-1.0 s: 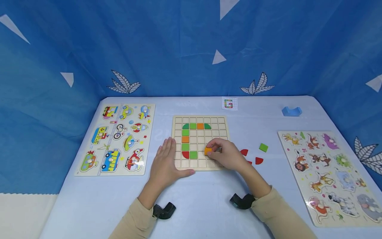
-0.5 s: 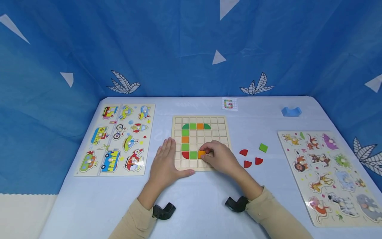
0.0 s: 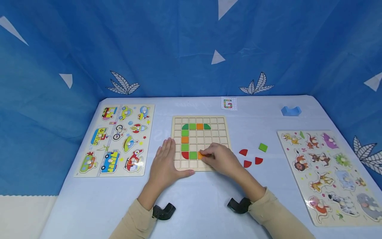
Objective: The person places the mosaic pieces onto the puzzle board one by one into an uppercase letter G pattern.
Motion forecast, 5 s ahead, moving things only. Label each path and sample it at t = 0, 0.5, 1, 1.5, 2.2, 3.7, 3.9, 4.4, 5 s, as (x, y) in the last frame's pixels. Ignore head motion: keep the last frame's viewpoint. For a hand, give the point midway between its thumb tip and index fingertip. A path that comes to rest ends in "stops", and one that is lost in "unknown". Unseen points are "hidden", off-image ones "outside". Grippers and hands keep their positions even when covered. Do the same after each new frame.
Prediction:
red quarter-circle tile: (247, 164) (247, 164) (247, 163) (241, 159) (211, 154) stops
green square tile: (263, 147) (263, 147) (263, 147) (263, 147) (263, 147) (264, 145) (264, 146) (249, 143) (211, 145)
right hand: (200, 158) (231, 157) (248, 167) (242, 163) (209, 157) (260, 147) (263, 148) (249, 145) (209, 146)

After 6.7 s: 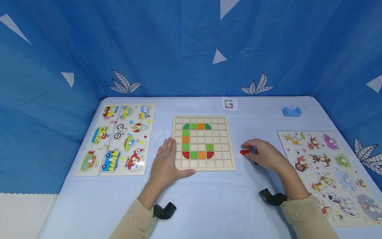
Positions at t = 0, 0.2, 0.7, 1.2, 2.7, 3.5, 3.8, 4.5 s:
red quarter-circle tile: (244, 152) (243, 151) (244, 151) (224, 141) (209, 140) stops
right hand: (244, 153) (242, 154) (243, 153) (224, 142) (214, 144) (259, 164) (256, 163) (254, 161)

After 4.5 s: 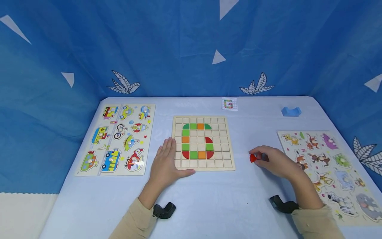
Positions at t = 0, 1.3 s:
red quarter-circle tile: (253, 158) (206, 139)
right hand: (253, 160) (208, 141)

